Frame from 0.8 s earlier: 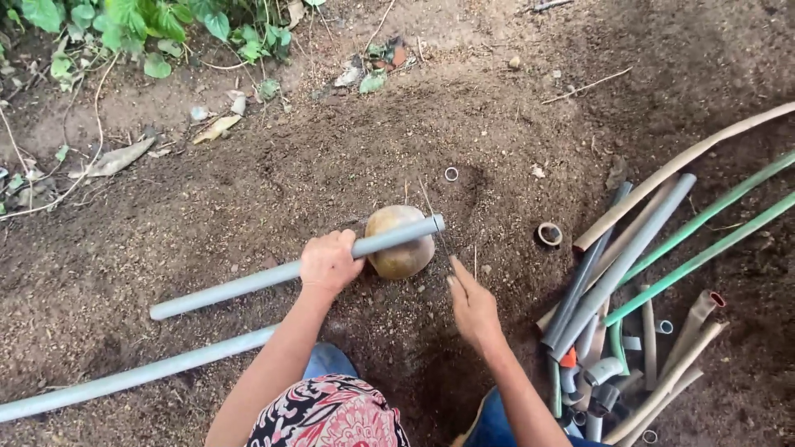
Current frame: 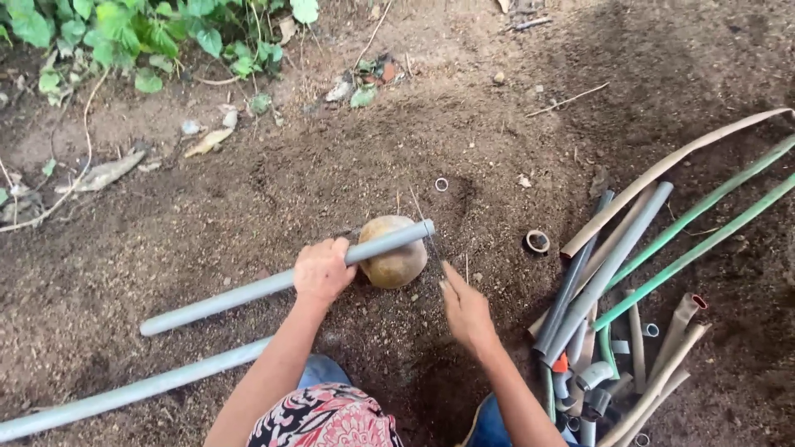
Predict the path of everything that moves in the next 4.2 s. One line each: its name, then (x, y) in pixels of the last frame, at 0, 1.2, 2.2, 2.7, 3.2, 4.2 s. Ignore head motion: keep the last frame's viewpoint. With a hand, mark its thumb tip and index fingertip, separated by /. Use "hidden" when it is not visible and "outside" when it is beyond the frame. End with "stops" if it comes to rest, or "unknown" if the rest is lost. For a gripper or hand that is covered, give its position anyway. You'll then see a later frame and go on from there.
thin hacksaw blade: (430, 237) (432, 239) (438, 263) (440, 274) (438, 256) (434, 241)
right hand: (445, 291)/(447, 267) (447, 292)/(444, 270) (451, 319)/(452, 292) (455, 330)/(456, 303) (452, 307)/(452, 283) (447, 296)/(444, 271)

